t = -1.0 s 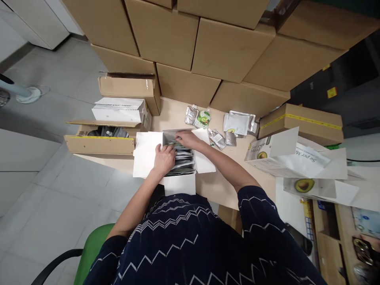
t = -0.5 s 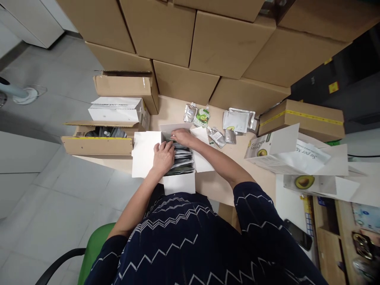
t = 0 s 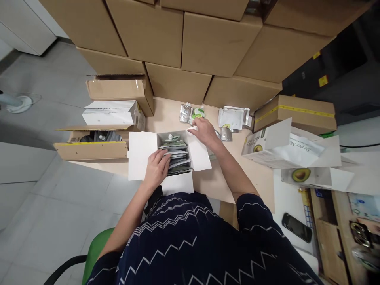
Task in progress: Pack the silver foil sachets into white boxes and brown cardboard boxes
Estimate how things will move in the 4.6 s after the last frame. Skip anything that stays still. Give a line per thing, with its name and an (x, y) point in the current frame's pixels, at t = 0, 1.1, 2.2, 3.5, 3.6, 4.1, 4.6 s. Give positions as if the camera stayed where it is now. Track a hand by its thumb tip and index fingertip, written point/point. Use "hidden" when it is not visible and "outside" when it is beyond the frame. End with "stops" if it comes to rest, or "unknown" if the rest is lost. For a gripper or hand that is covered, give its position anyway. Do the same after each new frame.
white Super Meal box: (173, 154) (179, 146) (183, 147) (180, 149) stops
left hand: (168, 161)/(172, 155) (154, 149)/(152, 148) (174, 163)/(177, 152) unknown
right hand: (189, 130)/(190, 125) (206, 133)/(205, 141) (210, 147)/(200, 147) (203, 164)/(194, 155) (200, 163)/(195, 155) (195, 153)/(204, 130) (194, 147)/(197, 129)

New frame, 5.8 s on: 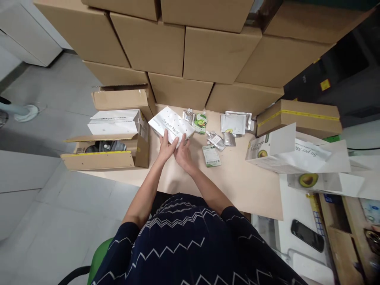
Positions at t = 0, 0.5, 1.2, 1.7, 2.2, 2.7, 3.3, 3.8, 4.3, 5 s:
white Super Meal box: (171, 127) (169, 106) stops
white Super Meal box: (286, 152) (286, 152) (288, 149) (197, 147) (180, 156) (181, 153) (176, 154) (174, 155) (174, 158) (178, 158)
pale green foil sachet: (211, 156) (211, 156) (211, 156) (211, 156) (211, 156) (211, 156) (211, 156) (212, 151) (205, 153) (188, 160)
left hand: (175, 139)/(165, 129) (169, 125)/(169, 119) (171, 134)/(166, 120) (163, 158)/(168, 150) (179, 186)/(182, 187) (181, 181)/(177, 168) (175, 179)/(176, 175) (173, 182)/(173, 183) (173, 183)/(174, 184) (177, 183)/(176, 180)
right hand: (170, 146)/(183, 133) (163, 131)/(164, 119) (280, 145)/(282, 148) (222, 167)/(219, 158) (195, 182)/(188, 173) (202, 176)/(201, 163) (192, 165)/(192, 154) (213, 150)/(211, 153) (212, 153)/(213, 156) (197, 165)/(195, 163)

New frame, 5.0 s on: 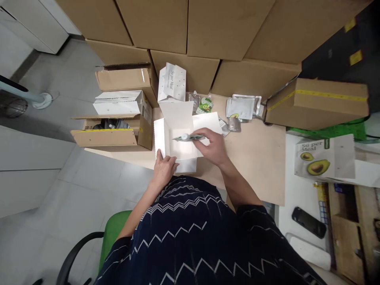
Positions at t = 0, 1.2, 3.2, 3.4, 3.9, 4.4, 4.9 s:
pale green foil sachet: (188, 138) (182, 157) (186, 158) (186, 158) hidden hidden hidden
silver foil sachet: (223, 127) (223, 127) (212, 113) (180, 142) (182, 154) (184, 155) (187, 155)
left hand: (178, 162)/(177, 160) (177, 163)/(179, 148) (180, 163)/(182, 155) (181, 163)/(182, 154) (180, 162)/(181, 151) stops
right hand: (195, 140)/(193, 138) (182, 158)/(182, 161) (227, 112)/(224, 103) (183, 138)/(180, 136) (180, 154)/(175, 153) unknown

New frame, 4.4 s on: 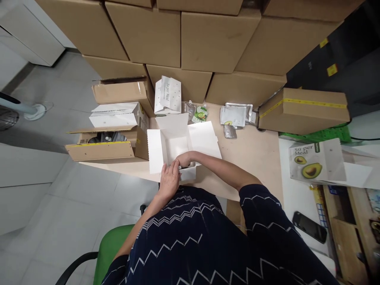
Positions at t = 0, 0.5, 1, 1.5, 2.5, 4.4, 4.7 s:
green avocado-print sachet: (200, 113) (200, 113) (200, 114) (198, 117) (191, 130) hidden (184, 162)

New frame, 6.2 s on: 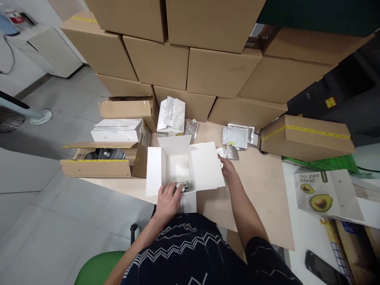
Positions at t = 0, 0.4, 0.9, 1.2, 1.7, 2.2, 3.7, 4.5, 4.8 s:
silver foil sachet: (221, 155) (262, 170) (180, 176) (179, 178) (182, 178) (184, 180) (182, 174) (184, 181) (184, 181)
silver foil sachet: (232, 153) (232, 153) (232, 153) (232, 153) (232, 153) (232, 153) (232, 153) (222, 160) (223, 163)
right hand: (221, 154)/(215, 158) (273, 172)/(253, 160) (189, 178)/(183, 177) (179, 178)/(177, 175) (179, 176)/(177, 175) (184, 179)/(182, 178) (175, 164)/(174, 167) (223, 167)/(227, 164) (219, 167)/(224, 163)

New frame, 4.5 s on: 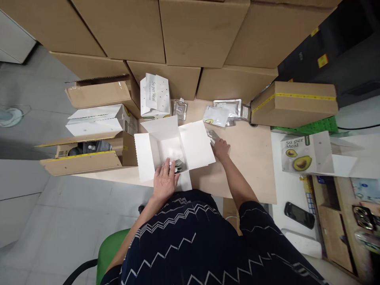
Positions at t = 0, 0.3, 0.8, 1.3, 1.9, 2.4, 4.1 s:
silver foil sachet: (213, 138) (213, 141) (224, 137) (171, 150) (172, 161) (176, 161) (173, 160)
silver foil sachet: (180, 109) (180, 109) (180, 109) (180, 109) (180, 109) (180, 109) (206, 119)
right hand: (214, 144)/(218, 141) (210, 144)/(215, 140) (229, 132)/(231, 131) (173, 148)/(170, 147) (170, 159)/(166, 158) (169, 162)/(170, 164) (200, 124)/(203, 122)

